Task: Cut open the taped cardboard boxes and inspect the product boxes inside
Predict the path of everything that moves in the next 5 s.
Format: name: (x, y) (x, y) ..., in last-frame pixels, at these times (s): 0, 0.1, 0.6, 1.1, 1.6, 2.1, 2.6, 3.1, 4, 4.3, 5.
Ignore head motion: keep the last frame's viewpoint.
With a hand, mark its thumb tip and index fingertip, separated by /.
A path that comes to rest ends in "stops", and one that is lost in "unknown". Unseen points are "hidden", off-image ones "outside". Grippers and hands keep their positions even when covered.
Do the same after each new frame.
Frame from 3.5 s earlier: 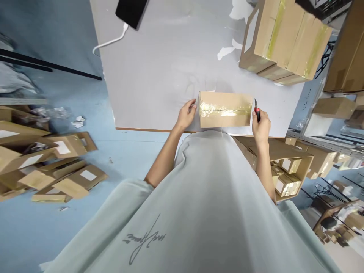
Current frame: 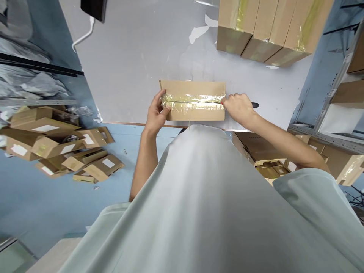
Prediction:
taped cardboard box: (193, 101) (193, 101) (195, 101) (184, 102) (209, 100) (196, 103) (195, 100) (194, 101) (196, 101) (194, 101) (189, 99)
red and black utility knife: (243, 104) (247, 105) (247, 105) (222, 119) (221, 113) (191, 110) (86, 105) (88, 101) (101, 107) (106, 123) (202, 105)
left hand: (173, 106)/(166, 89) (173, 106)/(166, 89) (173, 105)/(167, 89) (158, 104)/(144, 85) (188, 106)/(184, 91) (162, 86)/(165, 77) (166, 87)/(168, 80) (166, 87)/(169, 80) (166, 86)/(169, 80) (163, 86)/(167, 79) (208, 106)/(214, 97)
right hand: (226, 105)/(225, 106) (222, 106)/(224, 107) (230, 105)/(232, 107) (220, 106)/(224, 111) (224, 107)/(231, 106) (209, 110)/(219, 105) (161, 114)/(174, 102) (159, 113)/(173, 100) (165, 122)/(176, 113) (166, 131)/(176, 120) (219, 116)/(223, 102)

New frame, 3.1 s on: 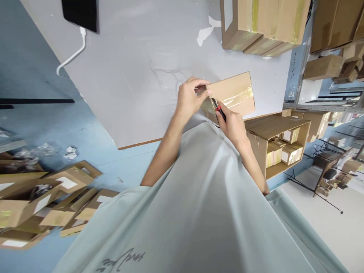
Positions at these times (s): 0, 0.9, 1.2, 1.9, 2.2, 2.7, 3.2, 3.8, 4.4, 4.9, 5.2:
taped cardboard box: (229, 98) (230, 97) (231, 98) (230, 96) (227, 95) (226, 95) (228, 96) (234, 96) (213, 103) (207, 98) (228, 93)
red and black utility knife: (220, 111) (218, 114) (223, 124) (266, 100) (267, 92) (267, 84) (268, 97) (279, 102) (256, 93) (271, 94) (271, 94)
left hand: (212, 91)/(210, 84) (210, 90)/(210, 84) (211, 90)/(209, 84) (250, 99)/(248, 91) (244, 100)/(245, 91) (244, 99)/(244, 91) (244, 98)/(243, 91) (237, 98)/(233, 87) (200, 103)/(180, 93) (168, 98)/(168, 100) unknown
right hand: (215, 114)/(216, 101) (219, 121)/(219, 112) (223, 128)/(221, 117) (257, 105)/(253, 93) (253, 99)/(248, 87) (252, 96)/(248, 86) (257, 105)/(251, 99) (266, 105)/(264, 97) (244, 97)/(243, 92) (238, 94)/(231, 99) (253, 93)/(246, 93)

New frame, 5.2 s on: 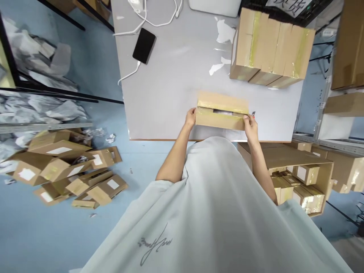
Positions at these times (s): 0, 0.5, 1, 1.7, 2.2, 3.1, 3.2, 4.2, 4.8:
taped cardboard box: (222, 112) (223, 114) (223, 115) (225, 115) (219, 121) (219, 113) stops
white packing sheet: hidden hidden (226, 111) (226, 111) (226, 111) (222, 109) (221, 108) (160, 109) (168, 103)
clear bubble wrap: hidden hidden (238, 115) (238, 115) (238, 115) (238, 115) (238, 115) (192, 113) (212, 112)
right hand: (245, 115)/(241, 115) (247, 124)/(242, 128) (234, 112)/(233, 100) (248, 114)/(252, 99) (235, 137)/(243, 121) (236, 129)/(243, 114) (238, 129)/(243, 115) (200, 120)/(198, 116) (229, 119)/(228, 115)

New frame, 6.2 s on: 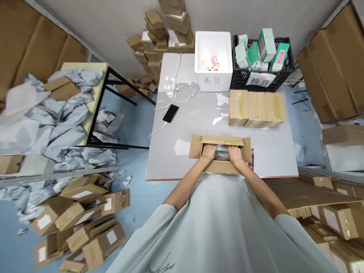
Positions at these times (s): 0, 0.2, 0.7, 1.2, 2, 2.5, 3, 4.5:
green and pink product box: (222, 150) (225, 148) (222, 135) (214, 118) (208, 119) (219, 114) (223, 114) (245, 113)
left hand: (215, 150)/(220, 143) (214, 154)/(220, 143) (213, 151)/(212, 138) (197, 146)/(206, 136) (203, 152)/(188, 133) (201, 148)/(198, 132) (227, 147)/(209, 133) (222, 143)/(221, 141)

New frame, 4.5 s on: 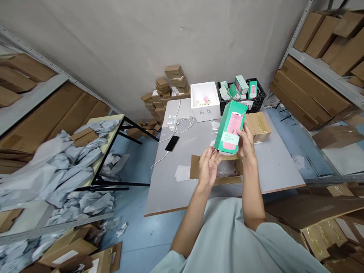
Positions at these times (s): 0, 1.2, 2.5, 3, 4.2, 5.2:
green and pink product box: (230, 127) (222, 130) (226, 127) (216, 130) (212, 140) (226, 81)
left hand: (211, 148)/(212, 150) (219, 150)/(211, 146) (218, 149)/(220, 145) (222, 152)/(208, 145) (200, 154)/(202, 152) (228, 88)/(224, 87)
right hand: (236, 128)/(237, 117) (222, 133)/(229, 117) (232, 129)/(230, 118) (218, 137)/(223, 123) (204, 150)/(214, 137) (229, 85)/(229, 88)

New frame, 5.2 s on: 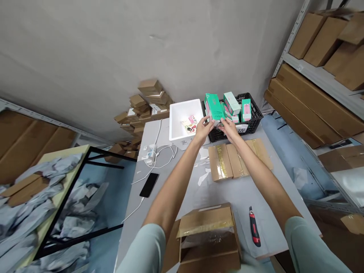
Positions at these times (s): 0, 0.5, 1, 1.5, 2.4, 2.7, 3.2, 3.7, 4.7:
taped cardboard box: (207, 240) (207, 240) (207, 242) (203, 255) (211, 250) (214, 244) (217, 227) (201, 245) outside
white packing sheet: (166, 232) (166, 232) (166, 232) (173, 226) (202, 241) (212, 236) (211, 234) (186, 265) hidden
clear bubble wrap: (208, 239) (208, 239) (208, 239) (198, 255) (215, 259) (222, 260) (219, 243) outside hidden
left hand: (216, 120)/(211, 118) (204, 188)/(201, 184) (154, 252)/(155, 245) (179, 235)/(171, 226) (190, 262)/(200, 250) (200, 256)/(201, 241) (173, 246)/(181, 235) outside/(162, 272) unknown
right hand: (218, 117)/(218, 118) (229, 164)/(226, 163) (211, 230)/(210, 222) outside outside/(199, 269) (238, 266)/(235, 252) unknown

